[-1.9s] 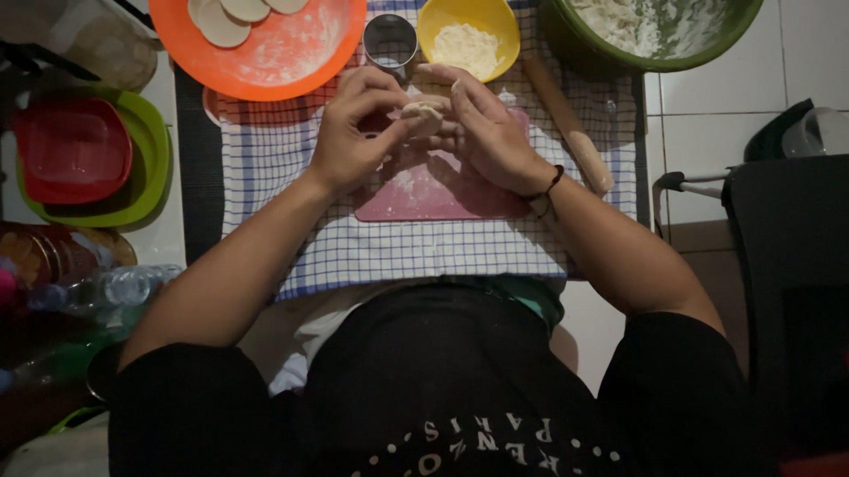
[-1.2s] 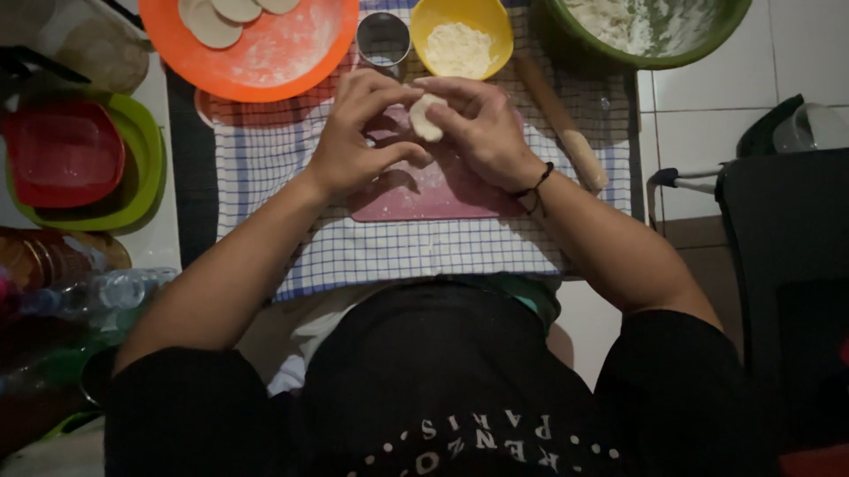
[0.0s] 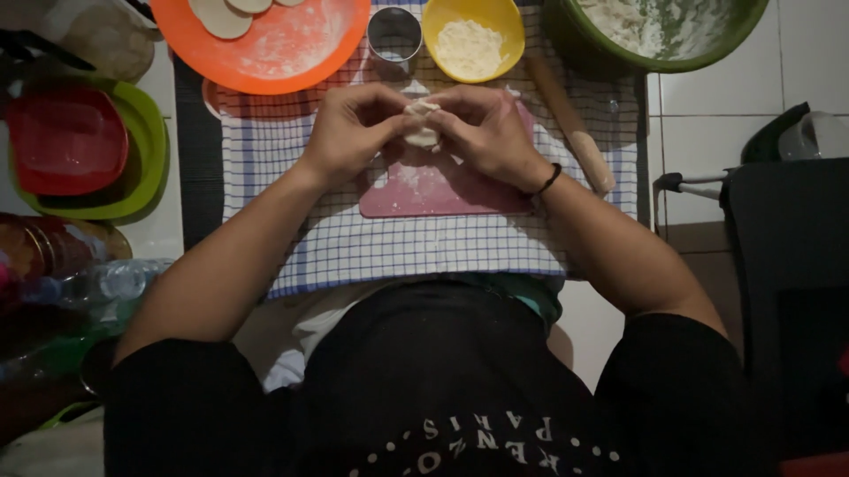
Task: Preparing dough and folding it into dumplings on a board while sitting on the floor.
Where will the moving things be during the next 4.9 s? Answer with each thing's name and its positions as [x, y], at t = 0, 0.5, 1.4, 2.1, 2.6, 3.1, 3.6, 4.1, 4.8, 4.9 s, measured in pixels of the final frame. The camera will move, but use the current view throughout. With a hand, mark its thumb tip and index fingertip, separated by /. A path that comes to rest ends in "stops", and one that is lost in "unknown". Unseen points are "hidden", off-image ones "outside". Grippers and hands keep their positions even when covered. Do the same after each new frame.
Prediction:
small piece of white dough: [422, 122] [428, 119] [426, 115] [427, 110] [429, 111] [420, 106] [415, 105] [416, 106] [439, 105] [442, 104]
left hand: [414, 124]/[415, 116] [408, 127]/[419, 103] [418, 130]/[423, 113] [408, 120]/[418, 98] [409, 114]/[416, 113] [405, 110]/[412, 99] [407, 121]/[408, 89] [410, 119]/[413, 100] [406, 90]/[396, 78] [404, 87]/[394, 76]
right hand: [431, 119]/[419, 106] [438, 121]/[428, 108] [431, 121]/[426, 107] [432, 115]/[423, 96] [428, 122]/[427, 100] [435, 119]/[425, 83] [423, 129]/[416, 88] [420, 135]/[416, 88] [436, 106]/[423, 98] [438, 107]/[424, 97]

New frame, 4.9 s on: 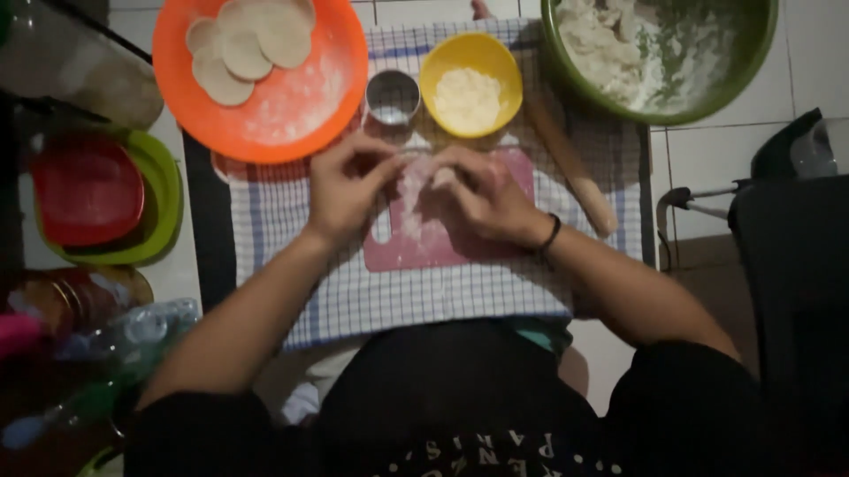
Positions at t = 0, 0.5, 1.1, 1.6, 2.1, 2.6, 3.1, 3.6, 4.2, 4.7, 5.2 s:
small piece of white dough: [444, 178] [445, 167] hidden hidden hidden hidden [437, 180] [418, 177] [434, 209] [431, 219] [432, 224]
left hand: [408, 160]/[399, 151] [402, 156]/[391, 174] [374, 137]/[375, 180] [383, 139]/[380, 180] [387, 139]/[391, 182] [387, 142]/[391, 183] [444, 210]/[442, 150] [425, 200]/[417, 157] [446, 228]/[444, 163] [443, 207]/[452, 166] [438, 211]/[449, 187]
right hand: [440, 180]/[427, 172] [437, 160]/[416, 168] [433, 153]/[426, 185] [435, 180]/[472, 210] [436, 173]/[454, 215] [431, 174]/[421, 167] [480, 114]/[406, 112] [477, 117]/[414, 113] [500, 103]/[408, 116] [500, 105]/[401, 114] [498, 107]/[401, 117]

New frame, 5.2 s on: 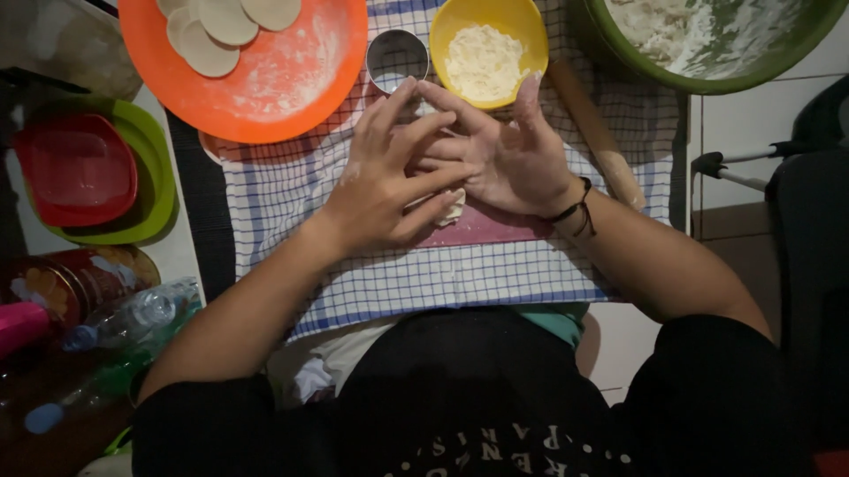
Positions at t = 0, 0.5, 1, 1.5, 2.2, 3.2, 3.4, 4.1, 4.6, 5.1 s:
small piece of white dough: [451, 208] [453, 207] [456, 199] [461, 182] [461, 182] [463, 183] [467, 177] [477, 184] [483, 189] [492, 144]
left hand: [457, 194]/[470, 167] [457, 231]/[461, 187] [451, 208]/[455, 184] [458, 200]/[455, 163] [457, 203]/[458, 162] [456, 200]/[458, 168] [463, 197]/[462, 161] [444, 165]/[444, 153] [448, 183]/[436, 182] [468, 218]/[462, 200]
right hand: [527, 78]/[418, 89] [517, 97]/[424, 96] [502, 84]/[497, 49] [497, 79]/[493, 73] [521, 48]/[511, 46] [497, 155]/[477, 150] [485, 168]/[460, 125] [501, 163]/[503, 180] [466, 213]/[463, 172] [501, 150]/[489, 148]

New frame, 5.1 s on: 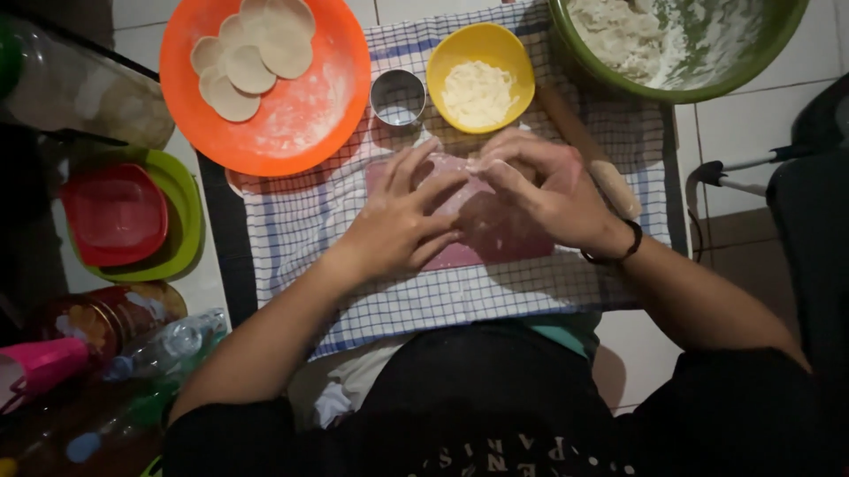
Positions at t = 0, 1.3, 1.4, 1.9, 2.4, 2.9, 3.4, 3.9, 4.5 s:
small piece of white dough: [478, 166] hidden hidden [453, 198] [460, 203] [462, 196] [472, 200] [473, 210] [457, 206]
left hand: [463, 236]/[457, 220] [441, 222]/[448, 167] [441, 211]/[446, 166] [434, 183]/[442, 150] [441, 187]/[438, 151] [432, 181]/[442, 154] stops
right hand: [486, 171]/[476, 170] [456, 184]/[481, 235] [453, 199]/[455, 204] [432, 227]/[428, 191] [438, 211]/[428, 199] [440, 220]/[442, 204] [445, 201]/[449, 221] [466, 188]/[469, 231] [459, 179]/[439, 208]

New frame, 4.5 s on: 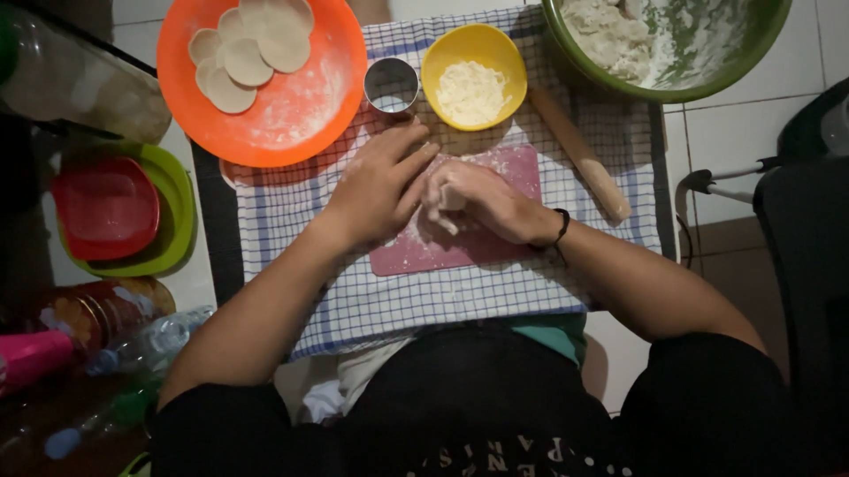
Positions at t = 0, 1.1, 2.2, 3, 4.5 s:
right hand: [453, 172]/[434, 200] [435, 223]/[446, 222] [438, 197]/[423, 189] [442, 199]/[437, 228] [440, 193]/[450, 217]

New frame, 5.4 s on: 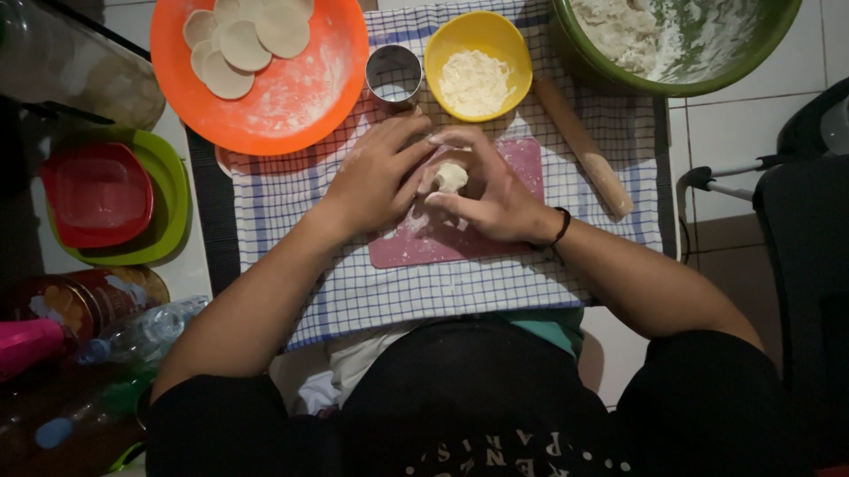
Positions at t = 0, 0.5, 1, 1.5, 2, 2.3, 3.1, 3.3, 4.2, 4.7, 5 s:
small piece of white dough: [451, 178] [459, 171] [464, 153] [463, 154] [463, 155] [462, 153] [449, 172] [443, 174] [442, 168] [442, 174] [444, 183]
left hand: [425, 167]/[435, 144] [437, 166]/[427, 163] [416, 151]/[429, 155] [444, 193]/[419, 197] [448, 215]/[444, 216] [446, 202]/[433, 207] [455, 189]/[448, 171] [457, 185]/[440, 167] [452, 177]/[429, 179] [456, 194]/[458, 178] [450, 187]/[453, 157]
right hand: [433, 199]/[434, 134] [437, 180]/[435, 181] [469, 139]/[445, 137] [475, 134]/[449, 138] [444, 160]/[434, 140] [443, 164]/[429, 151] [478, 128]/[408, 159] [476, 125]/[416, 167] [453, 139]/[435, 162] [467, 129]/[422, 153] [462, 134]/[433, 172]

